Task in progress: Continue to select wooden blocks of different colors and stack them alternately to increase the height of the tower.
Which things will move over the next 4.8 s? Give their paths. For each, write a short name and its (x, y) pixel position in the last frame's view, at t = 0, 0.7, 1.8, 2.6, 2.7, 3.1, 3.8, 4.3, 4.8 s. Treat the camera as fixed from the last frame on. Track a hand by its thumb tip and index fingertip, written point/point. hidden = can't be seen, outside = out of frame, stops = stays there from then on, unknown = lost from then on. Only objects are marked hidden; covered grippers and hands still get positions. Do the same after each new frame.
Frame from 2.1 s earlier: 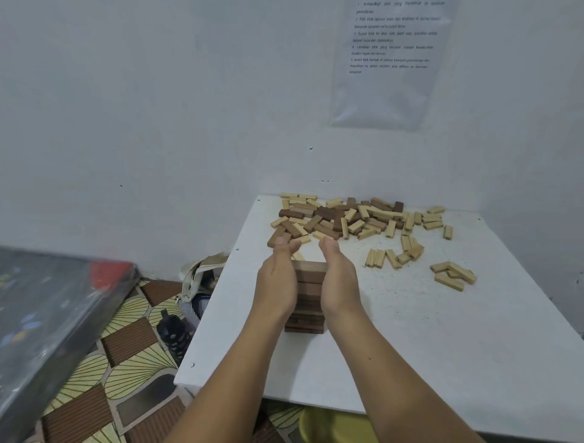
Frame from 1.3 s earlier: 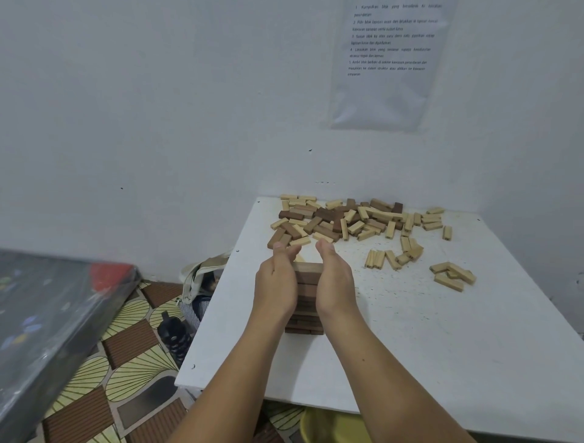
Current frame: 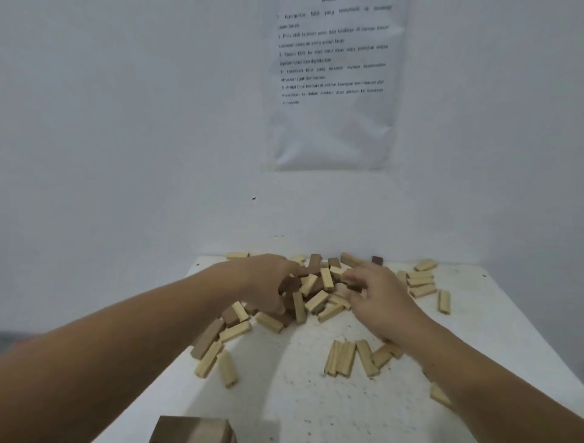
brown wooden block: (290, 284) (286, 286) outside outside outside outside outside outside outside
brown wooden block: (344, 291) (341, 281) outside outside outside outside outside outside outside
brown wooden block: hidden hidden hidden hidden hidden (376, 292) outside outside outside
left hand: (281, 306)/(301, 274) (294, 304)/(290, 281) outside outside/(372, 400) outside/(370, 398) outside/(368, 398) outside/(368, 401) outside outside
right hand: (342, 288)/(338, 276) (330, 288)/(340, 287) outside (391, 296)/(387, 290) (377, 296)/(377, 293) (384, 313)/(380, 306) outside/(422, 442) outside outside

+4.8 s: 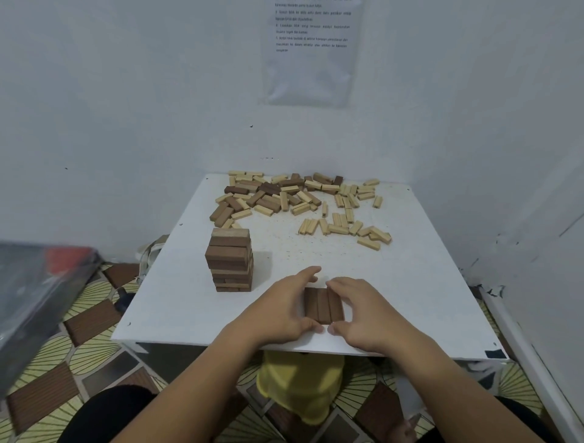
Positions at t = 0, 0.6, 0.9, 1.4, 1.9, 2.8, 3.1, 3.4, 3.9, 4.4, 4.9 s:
brown wooden block: (310, 304) (309, 303) (309, 301) (310, 301) (310, 302) (320, 314) (327, 316) stops
brown wooden block: (336, 305) (336, 305) (333, 302) (334, 302) (331, 294) (321, 293) stops
left hand: (325, 325)/(318, 262) (325, 324)/(316, 261) (324, 321)/(319, 265) (326, 323)/(317, 273) (336, 317)/(308, 279) (296, 280)/(302, 271) (305, 257)/(310, 254) (305, 257)/(313, 255) (295, 328)/(298, 279) (305, 326)/(300, 279) (304, 325)/(303, 279)
right hand: (328, 323)/(326, 277) (342, 321)/(324, 278) (330, 321)/(320, 275) (328, 322)/(322, 279) (334, 312)/(318, 276) (319, 314)/(322, 268) (350, 265)/(343, 258) (346, 266)/(335, 259) (337, 331)/(359, 276) (315, 328)/(345, 281) (316, 325)/(345, 281)

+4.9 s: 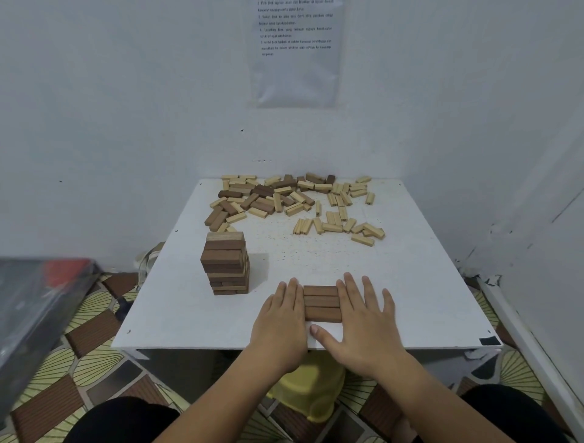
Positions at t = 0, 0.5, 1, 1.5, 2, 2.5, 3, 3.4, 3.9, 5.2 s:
brown wooden block: (323, 314) (323, 314) (326, 313) (324, 314) (311, 286) (220, 240) (217, 249) (220, 249) (219, 250) hidden
brown wooden block: (322, 301) (322, 301) (325, 302) (322, 302) (310, 271) (221, 230) (218, 239) (221, 240) (221, 240) hidden
brown wooden block: (321, 290) (321, 290) (324, 292) (321, 291) (308, 259) (220, 221) (217, 231) (220, 231) (221, 231) hidden
left hand: (302, 323)/(299, 278) (303, 312)/(305, 263) (319, 316)/(316, 297) (316, 320)/(310, 296) (304, 296)/(305, 248) (211, 248)/(220, 215) (207, 255)/(219, 225) (209, 254)/(222, 226) (207, 256)/(220, 227) (278, 211)/(281, 187)
right hand: (313, 322)/(341, 277) (334, 325)/(340, 265) (330, 316)/(325, 280) (332, 315)/(323, 281) (326, 300)/(318, 261) (235, 249)/(227, 226) (230, 257)/(223, 234) (232, 256)/(226, 234) (232, 259)/(226, 234) (330, 212)/(322, 204)

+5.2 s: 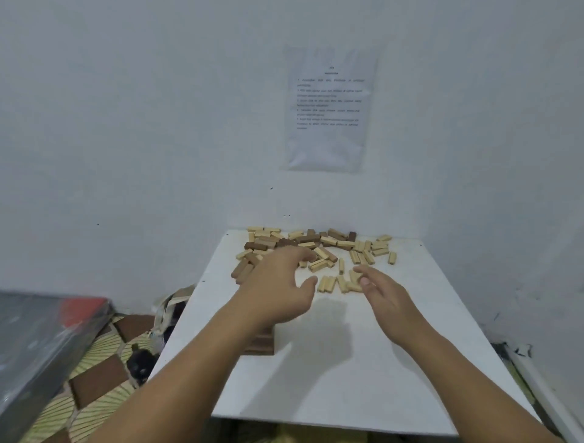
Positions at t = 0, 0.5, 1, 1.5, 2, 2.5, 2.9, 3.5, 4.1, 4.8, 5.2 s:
medium brown wooden block: hidden hidden hidden hidden hidden hidden (355, 270) (349, 351) (344, 349) stops
medium brown wooden block: hidden hidden hidden (343, 245) (337, 240) (342, 240) (374, 297) (360, 343) (356, 348) stops
dark brown wooden block: (351, 237) (351, 237) (352, 238) (364, 231) hidden hidden hidden (381, 355) (372, 347) (367, 347) (370, 341)
left hand: (317, 277)/(318, 253) (334, 242)/(335, 240) (328, 243)/(327, 234) (329, 238)/(328, 223) (329, 247)/(328, 226) (328, 243)/(323, 225) (365, 292)/(354, 255) (353, 361)/(349, 321) (355, 365)/(352, 317) (352, 365)/(344, 316) (352, 364)/(343, 312)
right hand: (363, 278)/(353, 268) (368, 248)/(366, 235) (349, 246)/(348, 237) (356, 242)/(357, 226) (341, 244)/(346, 246) (347, 245)/(356, 248) (361, 297)/(372, 305) (388, 373)/(376, 329) (378, 367)/(367, 319) (375, 367)/(365, 334) (383, 364)/(364, 328)

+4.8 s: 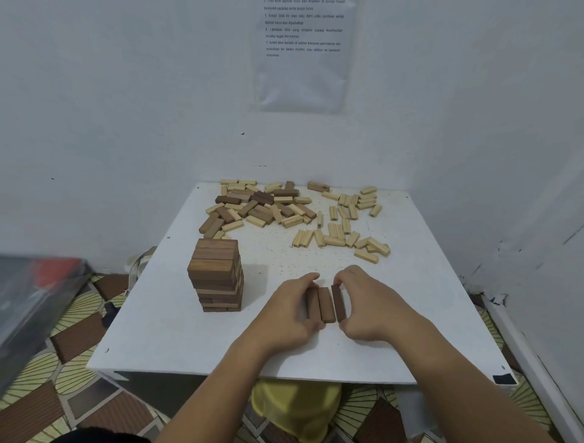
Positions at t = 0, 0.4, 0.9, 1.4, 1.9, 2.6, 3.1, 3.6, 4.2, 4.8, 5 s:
medium brown wooden block: (313, 304) (313, 304) (312, 305) (312, 307) (308, 321) (322, 334) (322, 335) (317, 334) (312, 334) (319, 334) (319, 333)
medium brown wooden block: (326, 304) (325, 305) (325, 305) (324, 306) (318, 312) (324, 321) (321, 321) (315, 321) (314, 320) (319, 320) (319, 320)
dark brown wooden block: (339, 302) (342, 296) (338, 305) (334, 299) (323, 303) (325, 309) (320, 309) stops
left hand: (321, 320)/(316, 271) (321, 319)/(314, 268) (322, 320)/(315, 269) (323, 323)/(316, 273) (341, 351)/(300, 284) (304, 273)/(311, 267) (300, 283)/(305, 271) (308, 344)/(310, 287) (295, 294)/(296, 276) (290, 273)/(305, 266) (291, 272)/(306, 265)
right hand: (345, 322)/(336, 289) (353, 318)/(336, 283) (346, 324)/(336, 281) (336, 312)/(336, 289) (321, 323)/(321, 306) (341, 281)/(331, 276) (333, 286)/(326, 274) (331, 344)/(319, 287) (321, 319)/(332, 274) (335, 282)/(331, 269) (338, 283)/(332, 269)

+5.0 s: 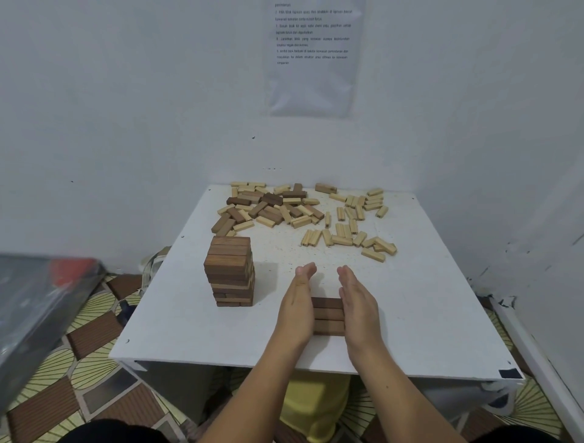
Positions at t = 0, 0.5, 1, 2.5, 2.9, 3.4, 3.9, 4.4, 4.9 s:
medium brown wooden block: (328, 327) (327, 328) (327, 328) (327, 328) (327, 328) (327, 328) (328, 326) (330, 336) (237, 247)
medium brown wooden block: (328, 314) (326, 315) (326, 315) (326, 315) (326, 315) (326, 315) (328, 314) (328, 321) (237, 234)
dark brown wooden block: (328, 303) (325, 303) (325, 303) (325, 303) (325, 303) (325, 303) (326, 303) (329, 309) (240, 222)
left hand: (302, 268)/(316, 262) (301, 334)/(296, 287) (303, 337)/(301, 288) (312, 337)/(305, 294) (312, 333)/(305, 293) (319, 324)/(316, 282) (315, 325)/(316, 309) (319, 338)/(319, 308) (225, 257)/(238, 213)
right hand: (346, 279)/(341, 266) (335, 339)/(361, 288) (319, 335)/(346, 290) (318, 335)/(344, 291) (318, 335)/(345, 290) (339, 338)/(345, 281) (332, 330)/(327, 294) (339, 340)/(331, 299) (252, 253)/(249, 215)

